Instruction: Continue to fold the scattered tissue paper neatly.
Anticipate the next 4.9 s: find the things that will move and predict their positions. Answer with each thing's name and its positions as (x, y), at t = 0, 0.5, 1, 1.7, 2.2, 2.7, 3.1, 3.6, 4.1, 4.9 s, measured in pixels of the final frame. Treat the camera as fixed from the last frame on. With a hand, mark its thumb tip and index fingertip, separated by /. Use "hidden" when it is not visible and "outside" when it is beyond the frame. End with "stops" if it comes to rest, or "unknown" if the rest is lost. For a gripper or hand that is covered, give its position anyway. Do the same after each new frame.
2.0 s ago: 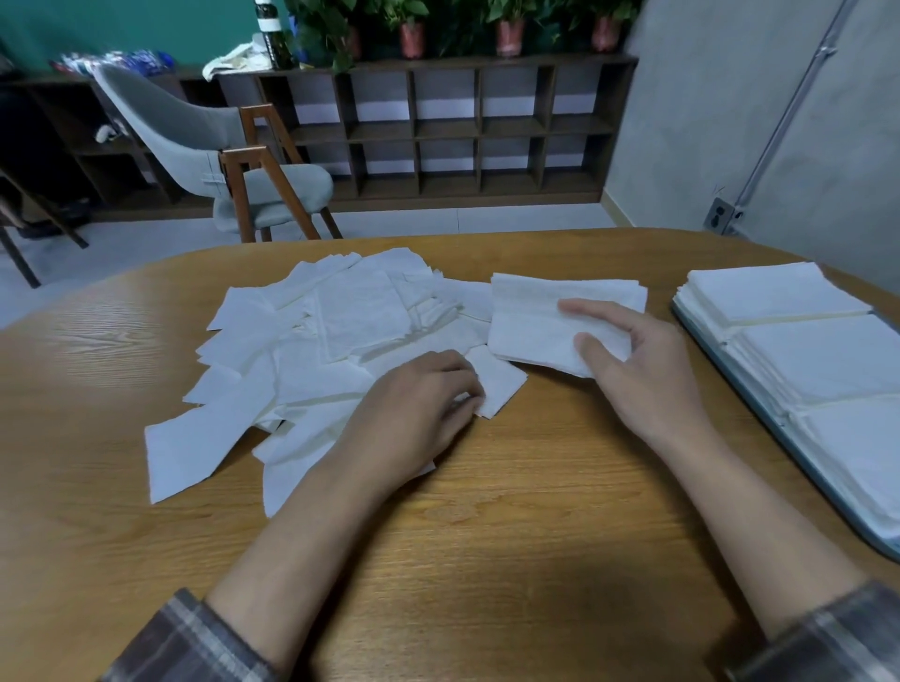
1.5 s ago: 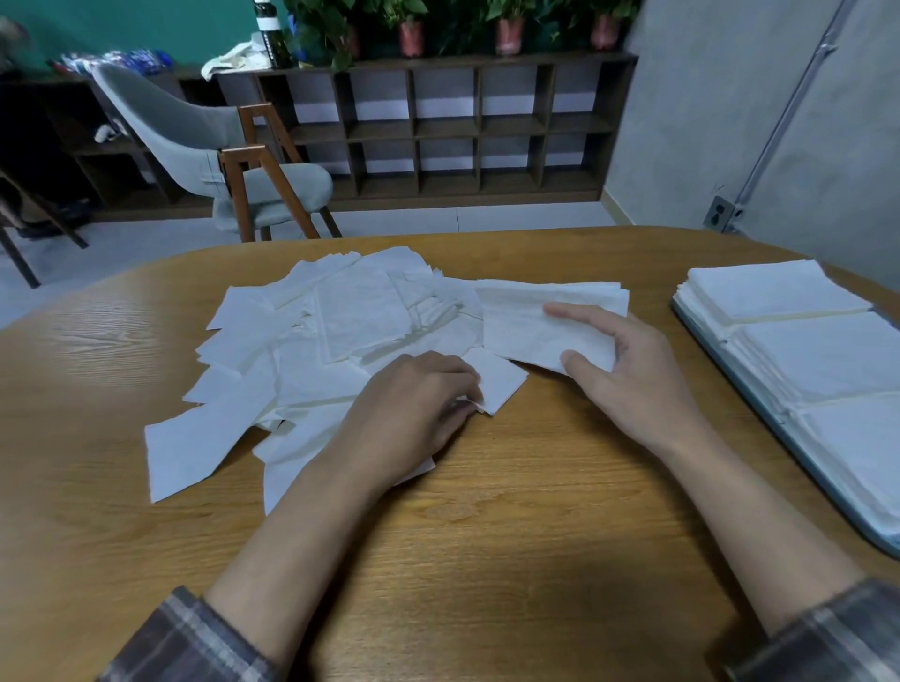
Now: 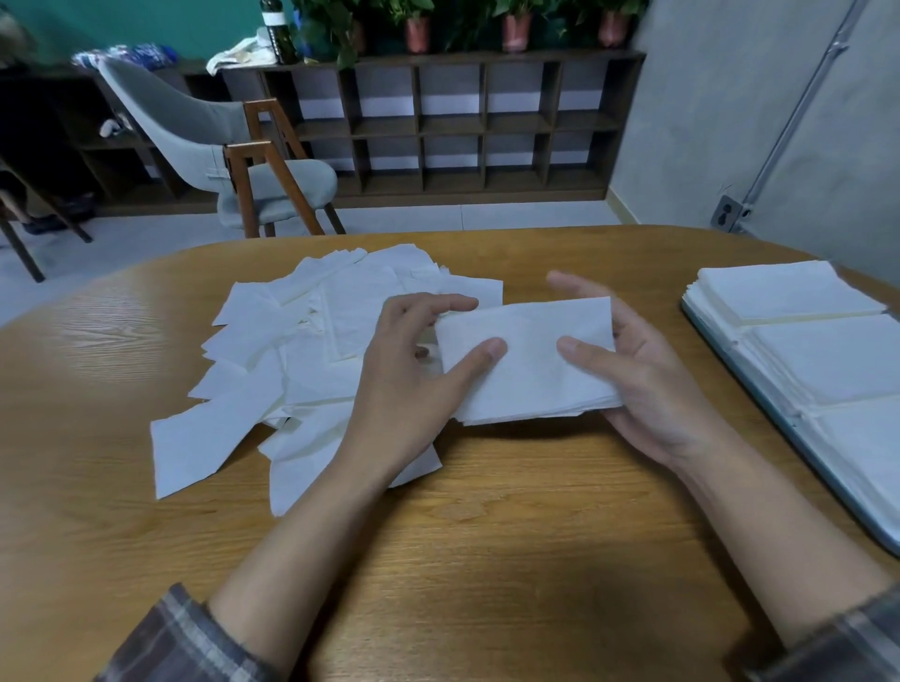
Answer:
thick stack of folded white tissues: (530, 360) (533, 348) (575, 319) (540, 355) (530, 360) (528, 367) (531, 364) (557, 345) (569, 337) (607, 318)
left hand: (495, 338)/(477, 301) (492, 360)/(465, 290) (484, 382)/(482, 384) (478, 337)/(470, 301) (489, 347)/(482, 319) (491, 350)/(480, 323) (499, 345)/(479, 284) (434, 342)/(438, 303) (400, 329)/(406, 340) (534, 434)/(525, 448)
right hand: (558, 345)/(549, 281) (556, 358)/(539, 328) (594, 333)/(571, 295) (565, 340)/(552, 320) (561, 346)/(542, 310) (551, 346)/(534, 319) (554, 346)/(585, 257) (574, 348)/(559, 316) (586, 340)/(569, 310) (623, 322)/(608, 286)

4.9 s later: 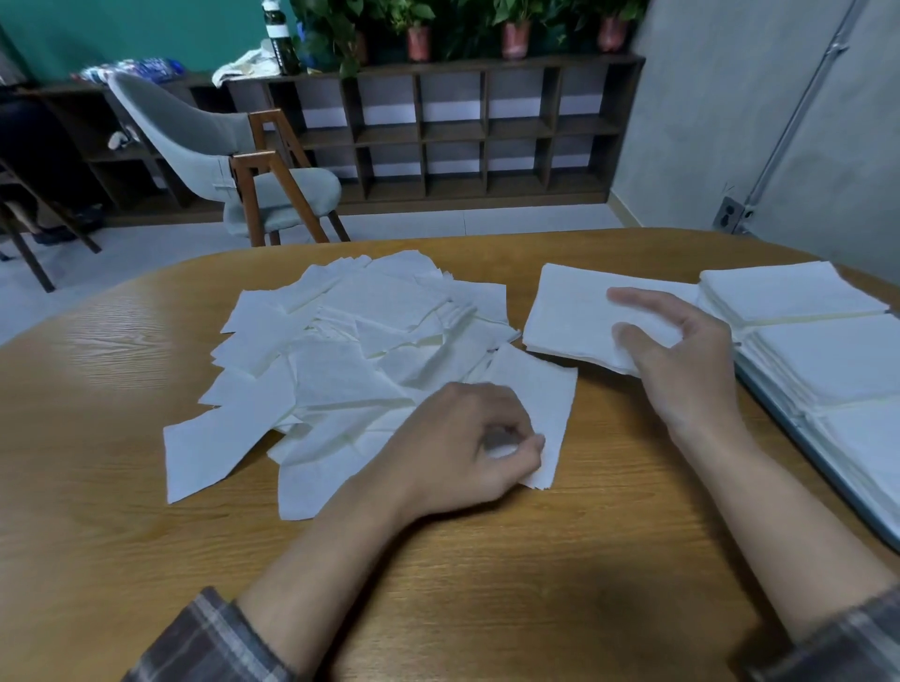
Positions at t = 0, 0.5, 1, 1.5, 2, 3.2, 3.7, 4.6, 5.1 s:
thick stack of folded white tissues: (609, 321) (609, 312) (565, 331) (535, 359) (523, 377) (572, 338) (574, 341) (553, 343) (527, 362)
white tissue sheet: (527, 415) (544, 447) (539, 463) (539, 463) (539, 463) (539, 463) (542, 458) (540, 423) (527, 384)
left hand: (538, 437)/(530, 450) (505, 430)/(529, 401) (515, 383)/(529, 346) (493, 351)/(483, 318) (494, 348)/(481, 321) (524, 408)/(505, 306) (513, 414)/(534, 406) (491, 390)/(525, 398) (495, 356)/(495, 328)
right hand: (626, 325)/(610, 290) (628, 322)/(611, 280) (600, 307)/(563, 310) (551, 361)/(536, 331) (537, 362)/(548, 277) (592, 340)/(576, 312) (591, 337)/(574, 321) (573, 336)/(551, 326) (545, 365)/(530, 342)

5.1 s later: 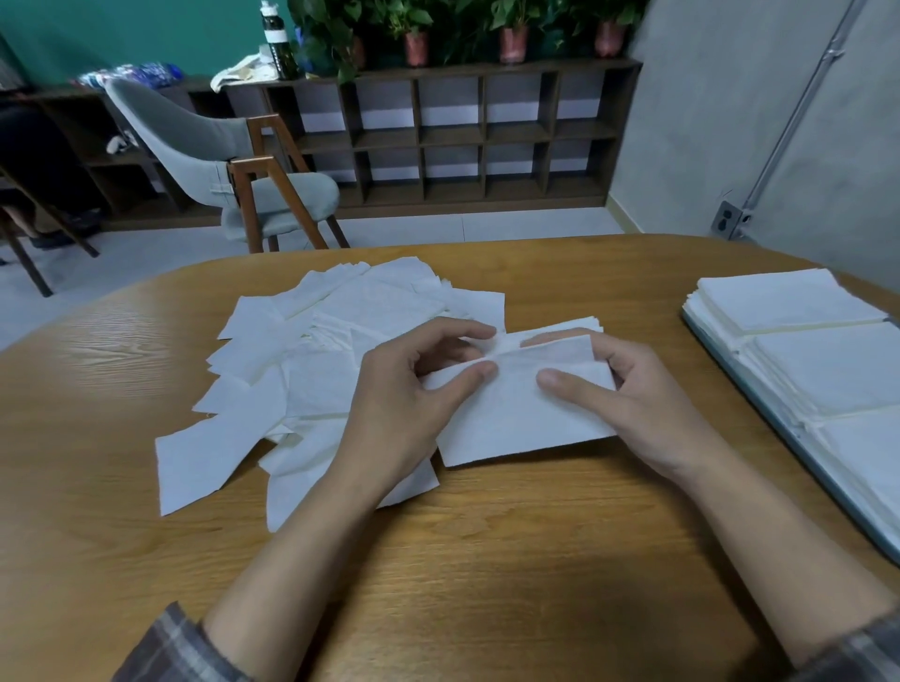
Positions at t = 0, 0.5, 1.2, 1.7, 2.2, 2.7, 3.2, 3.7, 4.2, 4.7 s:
thick stack of folded white tissues: (525, 374) (532, 381) (585, 347) (590, 342) (620, 330) (618, 330) (618, 321) (575, 345) (525, 395) (521, 395)
white tissue sheet: hidden hidden hidden (433, 382) (527, 398) (538, 451) (572, 486) (558, 449) (522, 402) (519, 400)
left hand: (491, 368)/(492, 339) (490, 340)/(477, 305) (441, 378)/(440, 342) (418, 358)/(424, 357) (529, 456)/(531, 450) (532, 449)/(518, 429) (549, 475)/(537, 449) (529, 419)/(534, 421) (489, 363)/(492, 353) (484, 357)/(481, 340)
right hand: (542, 377)/(527, 353) (557, 353)/(584, 265) (603, 351)/(581, 331) (607, 348)/(585, 327) (631, 336)/(611, 312) (629, 336)/(608, 313) (633, 328)/(611, 305) (598, 320)/(570, 332) (544, 375)/(525, 369) (545, 361)/(523, 337)

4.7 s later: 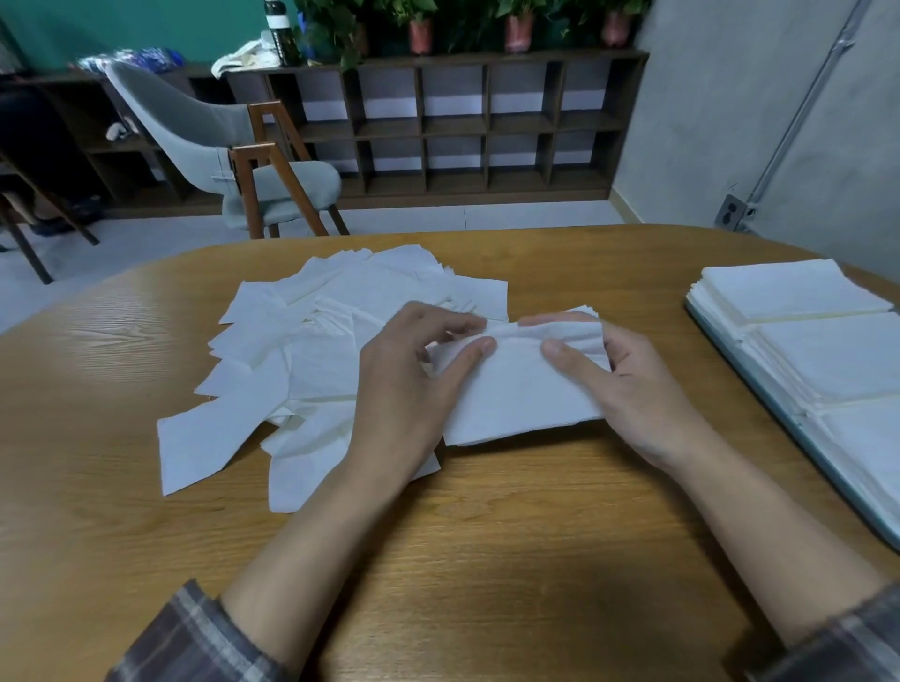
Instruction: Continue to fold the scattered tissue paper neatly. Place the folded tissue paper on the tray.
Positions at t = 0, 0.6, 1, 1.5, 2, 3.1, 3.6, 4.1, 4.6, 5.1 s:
thick stack of folded white tissues: (523, 378) (535, 367) (544, 383) (554, 378) (747, 373) (777, 387) (774, 399) (830, 364) stops
thin stack of folded white tissues: hidden hidden hidden hidden (390, 377) (390, 377) (390, 377) (390, 377) (390, 377) (445, 358)
left hand: (487, 340)/(484, 324) (499, 366)/(473, 289) (517, 386)/(515, 351) (545, 392)/(540, 353) (791, 408)/(799, 378) outside/(865, 350) outside/(845, 364) (753, 373)/(717, 325) (387, 403)/(384, 355) (444, 375)/(444, 360)
right hand: (548, 345)/(527, 320) (559, 339)/(583, 264) (561, 394)/(555, 340) (587, 397)/(581, 339) outside outside outside (784, 378)/(763, 309) (475, 386)/(459, 334) (498, 370)/(482, 359)

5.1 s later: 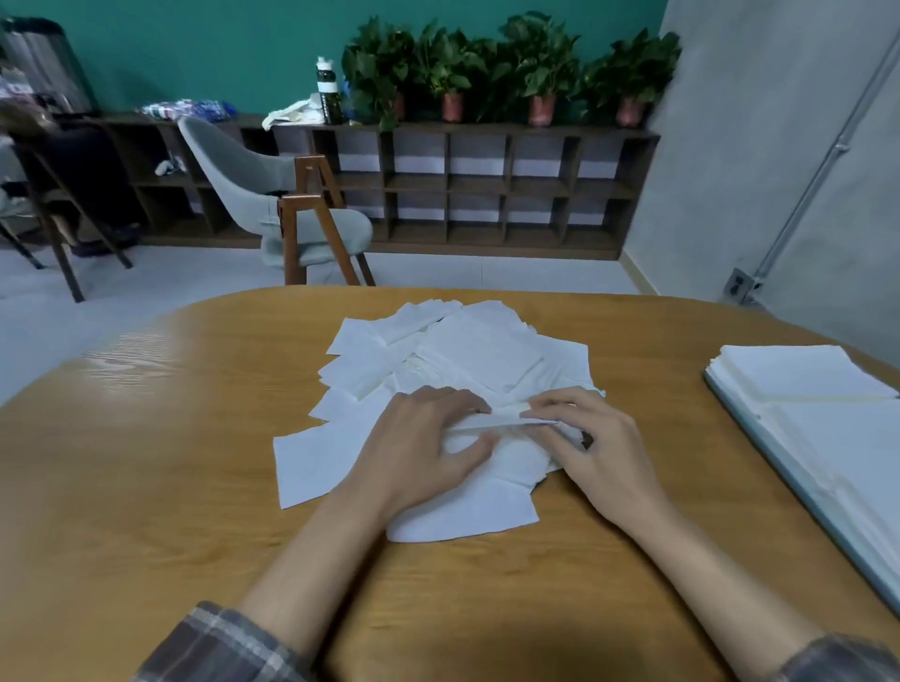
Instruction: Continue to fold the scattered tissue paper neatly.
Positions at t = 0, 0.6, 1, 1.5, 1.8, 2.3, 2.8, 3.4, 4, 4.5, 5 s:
thin stack of folded white tissues: (499, 419) (516, 414) (566, 404) (567, 385) (541, 394) (540, 410) (527, 430) (528, 435) (531, 435) (589, 400) (569, 411)
left hand: (492, 433)/(488, 417) (485, 394)/(486, 404) (503, 468)/(492, 419) (499, 415)/(495, 432) (503, 400)/(498, 428) (451, 353)/(459, 378) (509, 411)/(490, 364) (514, 413)/(499, 392) (506, 412)/(484, 377) (501, 453)/(510, 437) (507, 399)/(472, 453)
right hand: (536, 430)/(523, 419) (542, 422)/(559, 375) (576, 401)/(565, 390) (578, 399)/(566, 372) (550, 440)/(538, 382) (570, 415)/(558, 400) (555, 414)/(541, 394) (558, 408)/(541, 399) (544, 429)/(534, 421) (599, 394)/(580, 378) (572, 415)/(548, 401)

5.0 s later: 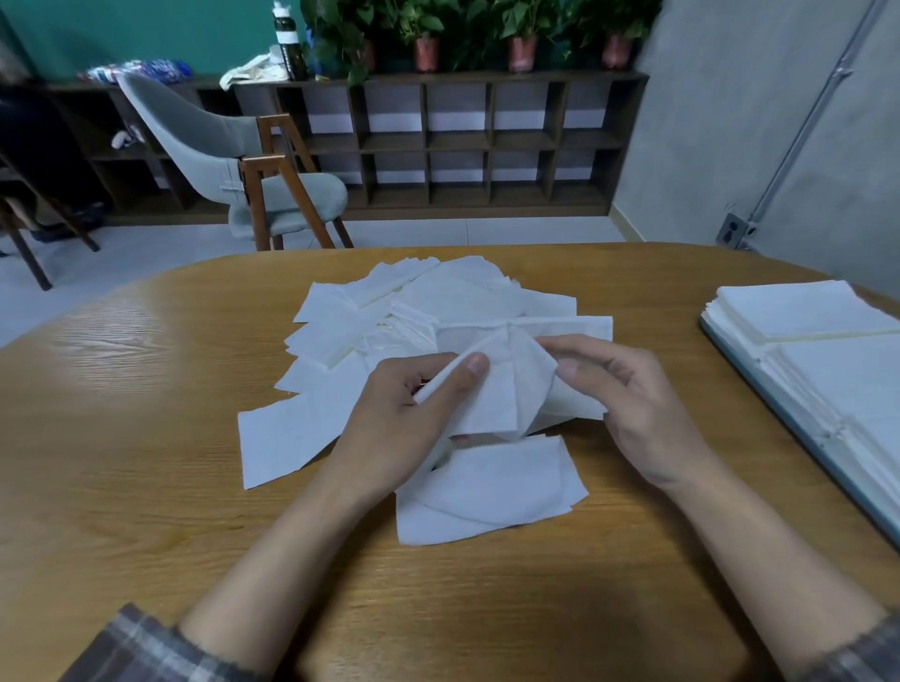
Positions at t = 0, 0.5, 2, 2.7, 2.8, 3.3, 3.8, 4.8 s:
thin stack of folded white tissues: (548, 359) (563, 354) (523, 383) (560, 352) (555, 356) (537, 362) (572, 358) (539, 361)
white tissue sheet: (492, 485) (492, 485) (492, 485) (492, 485) (500, 489) (505, 466) (520, 412) (508, 440)
left hand: (481, 352)/(447, 416) (475, 347)/(500, 369) (488, 363)/(474, 373) (537, 474)/(514, 424) (540, 544)/(531, 465) (511, 409)/(512, 419) (479, 341)/(463, 403) (496, 409)/(497, 404)
right hand: (555, 366)/(528, 353) (553, 356)/(545, 364) (547, 363)/(531, 362) (580, 352)/(548, 352) (575, 353)/(549, 340) (547, 363)/(529, 355) (551, 360)/(540, 361) (563, 359)/(532, 354)

